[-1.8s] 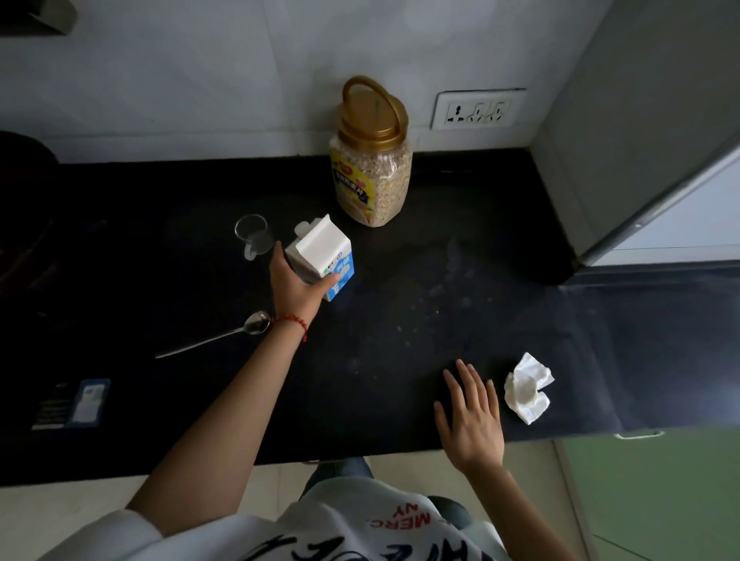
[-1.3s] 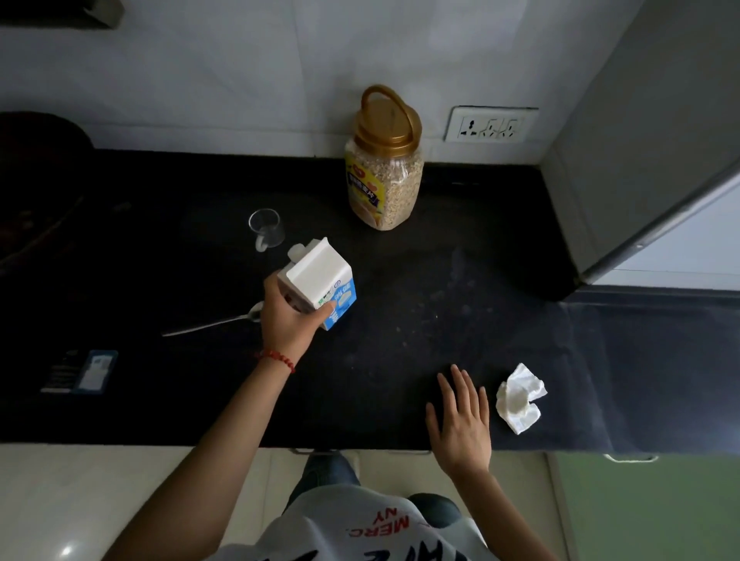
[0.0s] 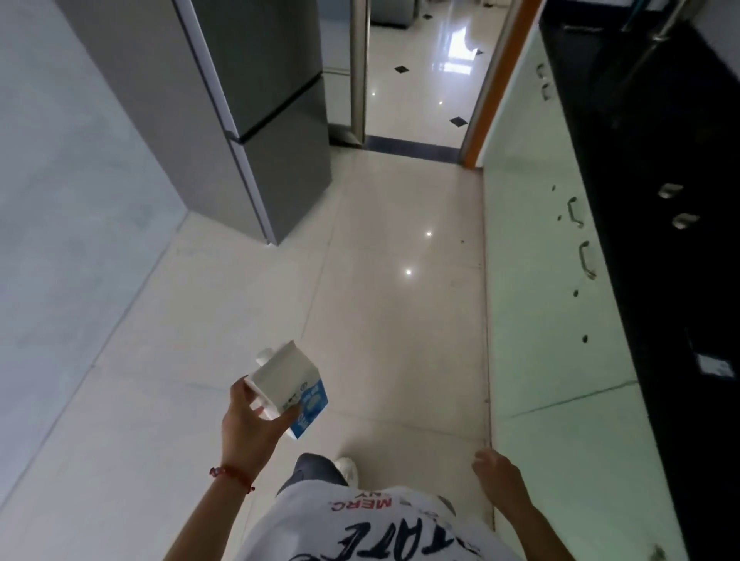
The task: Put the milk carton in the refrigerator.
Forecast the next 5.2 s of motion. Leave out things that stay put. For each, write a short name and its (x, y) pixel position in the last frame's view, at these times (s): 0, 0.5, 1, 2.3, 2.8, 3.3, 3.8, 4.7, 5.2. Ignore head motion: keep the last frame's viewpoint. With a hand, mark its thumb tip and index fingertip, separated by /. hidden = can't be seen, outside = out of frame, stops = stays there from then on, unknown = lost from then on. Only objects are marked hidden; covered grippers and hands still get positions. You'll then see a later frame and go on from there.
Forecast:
white and blue milk carton: (289, 389) (258, 231) (197, 173) (141, 32) (150, 33) (208, 7) outside outside outside
gray upper refrigerator door: (260, 58) (260, 58) (260, 58) outside outside outside outside outside outside
left hand: (298, 407)/(263, 378) (268, 257)/(237, 240) (212, 200)/(176, 193) (156, 59)/(128, 48) (163, 59)/(136, 46) (214, 32)/(202, 12) outside outside outside
right hand: (474, 464)/(473, 456) (412, 325)/(412, 325) (327, 196)/(327, 200) outside outside outside outside outside outside

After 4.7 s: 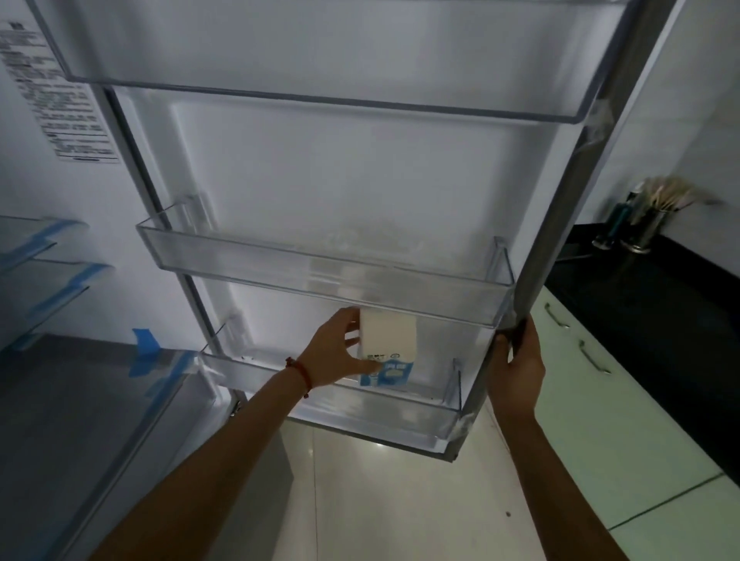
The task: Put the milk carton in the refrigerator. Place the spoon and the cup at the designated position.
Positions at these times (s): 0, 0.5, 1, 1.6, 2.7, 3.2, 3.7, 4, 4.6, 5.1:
white and blue milk carton: (386, 347) (381, 365) (375, 376) (375, 376) hidden hidden hidden hidden hidden hidden
gray upper refrigerator door: (353, 220) (354, 219) (351, 232) (336, 300) hidden hidden (176, 313) stops
left hand: (377, 366)/(371, 321) (370, 383)/(366, 339) (371, 407)/(357, 410) (288, 511)/(270, 458) unknown
right hand: (502, 334)/(523, 310) (502, 329)/(523, 306) (501, 351)/(524, 325) (517, 451)/(527, 420) outside outside outside outside unknown

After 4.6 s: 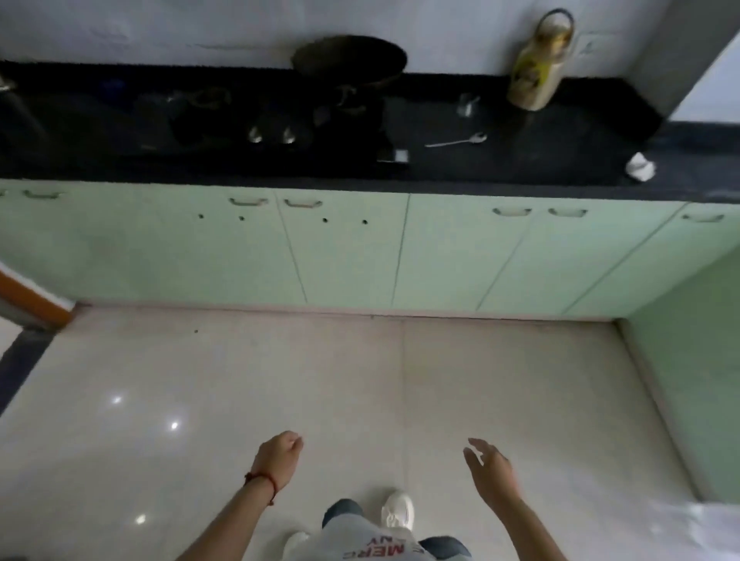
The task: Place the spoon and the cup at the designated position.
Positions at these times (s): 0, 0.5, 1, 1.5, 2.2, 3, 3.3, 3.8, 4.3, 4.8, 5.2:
small metal spoon: (460, 142) (460, 142) (460, 142) (460, 142) (462, 143) (495, 140) (499, 139) (494, 128) (441, 175) (373, 234) (288, 262)
small clear glass cup: (467, 105) (467, 105) (467, 105) (467, 105) (467, 105) (471, 107) (472, 110) (453, 109) (407, 190) (361, 309) (219, 347)
left hand: (301, 440)/(306, 455) (393, 360)/(389, 375) (435, 252)/(438, 260) (459, 196)/(458, 200) (456, 158)/(446, 169) (477, 106)/(468, 111) (480, 107)/(477, 116) (460, 112)/(467, 109) (425, 199)/(436, 188) (381, 308)/(391, 297) (242, 347)/(255, 335)
right hand: (465, 451)/(467, 443) (545, 401)/(543, 401) (559, 296)/(557, 300) (554, 197)/(546, 200) (485, 134)/(484, 136) (522, 137)/(519, 136) (525, 137)/(522, 136) (514, 123)/(514, 113) (449, 148)/(445, 148) (366, 205)/(366, 198) (280, 228)/(277, 228)

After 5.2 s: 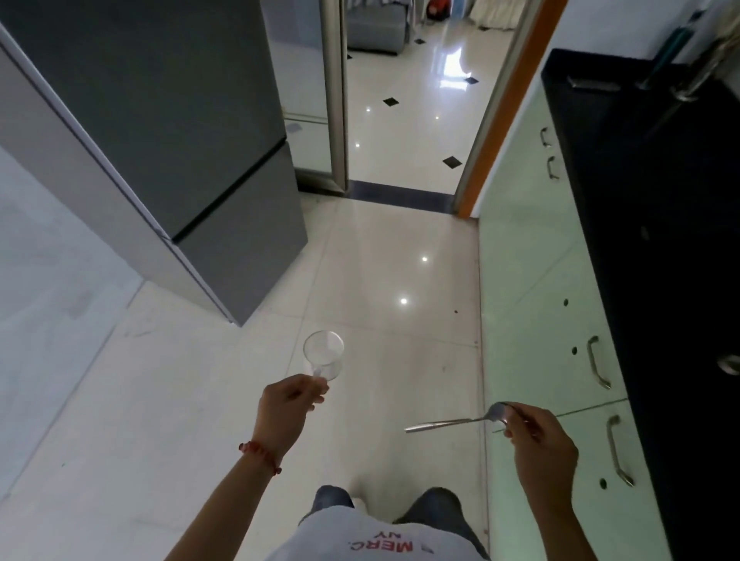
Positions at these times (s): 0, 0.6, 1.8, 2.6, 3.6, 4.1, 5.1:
small metal spoon: (459, 422) (445, 215) (501, 78) (609, 44) (666, 62) (670, 73) outside
small clear glass cup: (324, 354) (360, 183) (460, 47) (590, 21) (685, 87) (701, 98) (699, 95)
left hand: (321, 378)/(329, 392) (356, 206)/(364, 207) (451, 65)/(454, 62) (579, 26)/(566, 40) (674, 93)/(670, 100) (689, 103)/(685, 111) (640, 108)/(656, 104)
right hand: (506, 410)/(504, 407) (469, 207)/(471, 194) (522, 77)/(523, 71) (629, 59)/(631, 47) (680, 82)/(688, 67) (681, 94)/(692, 77) outside

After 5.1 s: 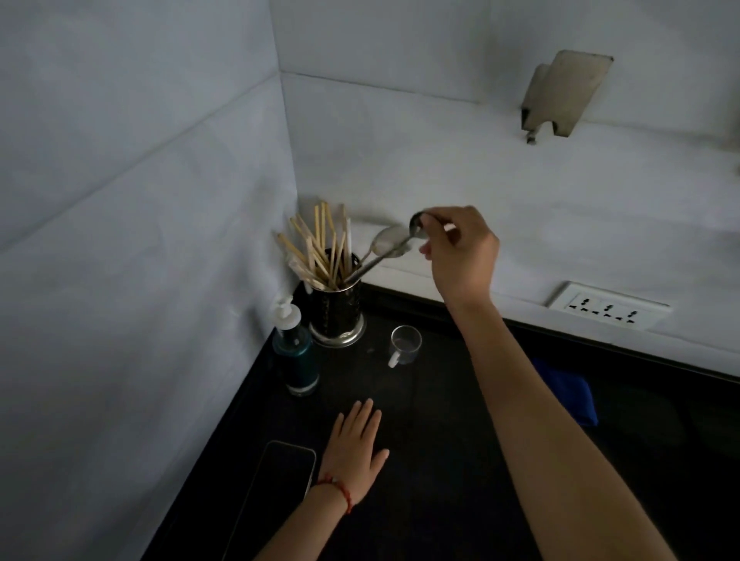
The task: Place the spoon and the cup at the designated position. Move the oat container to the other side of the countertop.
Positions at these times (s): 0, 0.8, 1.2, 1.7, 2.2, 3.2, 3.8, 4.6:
left hand: (385, 441)/(379, 401) (382, 441)/(377, 401) (385, 477)/(384, 446) outside outside unknown
right hand: (428, 217)/(421, 216) (391, 287)/(393, 276) (513, 475)/(520, 454) outside unknown

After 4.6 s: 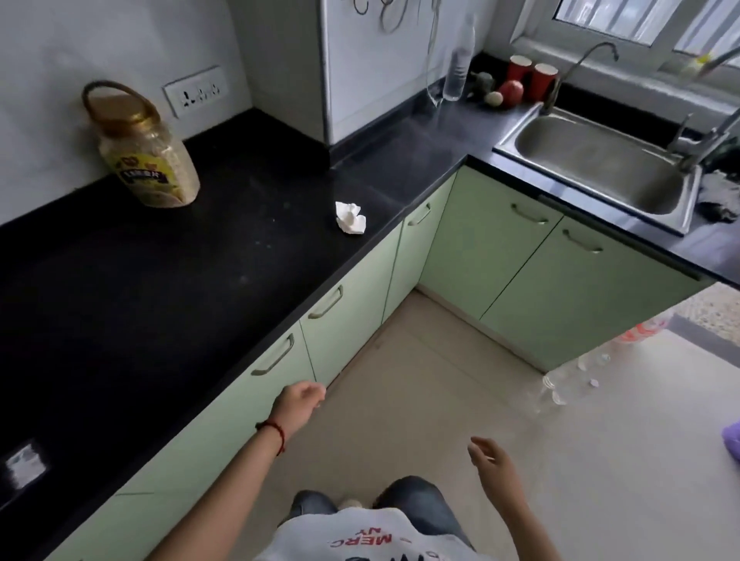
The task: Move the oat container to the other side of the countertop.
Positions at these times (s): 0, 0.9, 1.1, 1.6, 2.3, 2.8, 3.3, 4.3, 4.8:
oat jar with gold lid: (147, 156) (147, 156) (147, 156) (151, 155) (158, 165) (165, 167) (166, 207) outside hidden
left hand: (323, 389)/(326, 398) (208, 283)/(211, 270) (149, 233)/(151, 231) (95, 149)/(109, 161) (163, 187)/(127, 171) (176, 174)/(150, 173) (165, 178)/(138, 209) outside unknown
right hand: (469, 449)/(467, 445) (298, 208)/(294, 209) (245, 181)/(243, 179) (157, 151)/(168, 133) (177, 167)/(165, 133) (177, 155)/(164, 131) (170, 179)/(154, 171) outside unknown

